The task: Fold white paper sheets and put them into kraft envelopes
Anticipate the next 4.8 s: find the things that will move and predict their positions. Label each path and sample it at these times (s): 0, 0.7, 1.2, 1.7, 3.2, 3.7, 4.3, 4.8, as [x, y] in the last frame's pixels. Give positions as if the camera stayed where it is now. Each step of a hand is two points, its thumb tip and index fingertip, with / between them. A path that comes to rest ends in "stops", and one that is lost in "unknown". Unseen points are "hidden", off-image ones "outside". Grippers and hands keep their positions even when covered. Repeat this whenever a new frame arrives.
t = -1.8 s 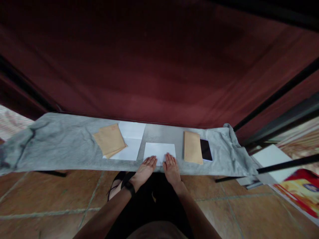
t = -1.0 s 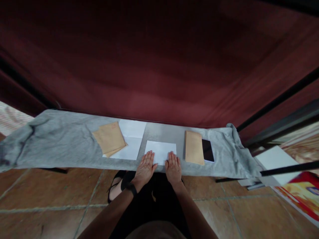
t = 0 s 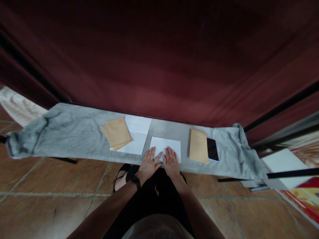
left hand: [160, 164]/[162, 153] [167, 151]/[167, 143] [162, 149]/[164, 141] [160, 147]/[160, 139] [156, 161]/[155, 152] [161, 162]/[162, 153] [160, 160]/[161, 151] [162, 149]/[165, 142]
right hand: [164, 158]/[166, 150] [170, 157]/[172, 149] [165, 148]/[165, 141] [170, 148]/[173, 142] [173, 163]/[177, 154] [171, 163]/[173, 154] [170, 162]/[173, 154] [164, 147]/[165, 142]

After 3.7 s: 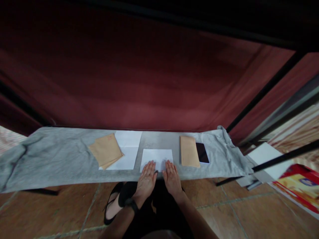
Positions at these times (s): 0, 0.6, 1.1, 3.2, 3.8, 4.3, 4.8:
left hand: [154, 174]/[154, 164] [153, 172]/[153, 163] [154, 161]/[156, 153] [147, 168]/[149, 167] [148, 164]/[143, 157] [154, 168]/[156, 160] [155, 170]/[151, 159]
right hand: [164, 173]/[165, 163] [164, 172]/[166, 163] [157, 158]/[157, 152] [170, 164]/[169, 162] [168, 160]/[168, 161] [157, 164]/[154, 158] [161, 167]/[163, 157]

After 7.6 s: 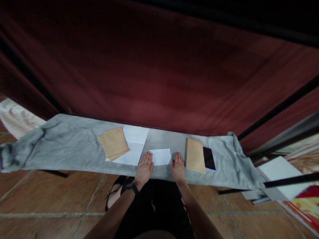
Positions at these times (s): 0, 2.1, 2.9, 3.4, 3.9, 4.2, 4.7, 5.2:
folded white paper sheet: [160, 157] [155, 152] [159, 159] stops
left hand: [152, 164]/[152, 154] [157, 158]/[157, 162] [161, 173]/[162, 164] [158, 165]/[160, 156] [159, 161]/[156, 151] [159, 161]/[156, 152] [159, 161]/[157, 152] [167, 163]/[169, 156]
right hand: [174, 161]/[176, 153] [168, 159]/[167, 157] [171, 164]/[170, 159] [162, 165]/[163, 158] [169, 162]/[170, 155] [164, 161]/[165, 154] [165, 162]/[167, 154] [169, 165]/[168, 156]

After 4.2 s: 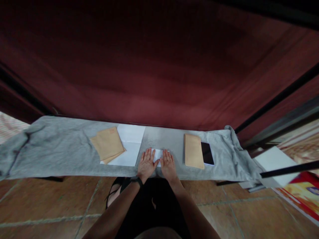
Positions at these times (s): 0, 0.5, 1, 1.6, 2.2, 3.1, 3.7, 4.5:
left hand: [157, 160]/[154, 151] [157, 160]/[154, 151] [165, 161]/[167, 154] [159, 160]/[158, 151] [151, 162]/[150, 153] [162, 174]/[164, 163] [161, 170]/[160, 157] [162, 165]/[165, 155]
right hand: [162, 160]/[163, 153] [163, 161]/[165, 153] [167, 163]/[166, 155] [165, 169]/[165, 160] [168, 174]/[167, 165] [163, 168]/[162, 158] [165, 176]/[165, 164] [160, 162]/[160, 153]

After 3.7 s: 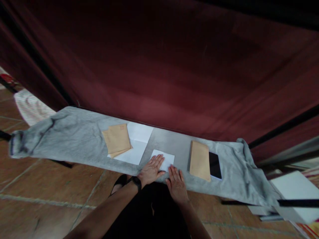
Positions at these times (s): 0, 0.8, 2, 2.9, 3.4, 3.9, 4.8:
left hand: [164, 173]/[165, 159] [166, 168]/[169, 158] [155, 166]/[156, 154] [155, 164]/[162, 159] [159, 166]/[156, 158] [156, 162]/[159, 152] [165, 179]/[167, 167]
right hand: [167, 180]/[169, 168] [165, 165]/[165, 156] [171, 169]/[174, 159] [166, 167]/[164, 161] [169, 164]/[169, 164] [176, 166]/[176, 160] [165, 166]/[165, 158]

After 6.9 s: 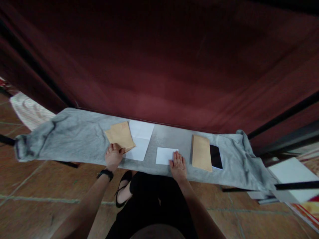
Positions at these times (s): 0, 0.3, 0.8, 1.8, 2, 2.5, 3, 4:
kraft envelope: [122, 136] [122, 135] [122, 136] [144, 142] stops
left hand: [123, 148]/[116, 143] [124, 148]/[121, 147] [123, 151]/[125, 148] [155, 155]/[158, 152] [153, 154]/[157, 150] [169, 169]/[170, 158] [169, 172]/[168, 159] [159, 173]/[160, 160]

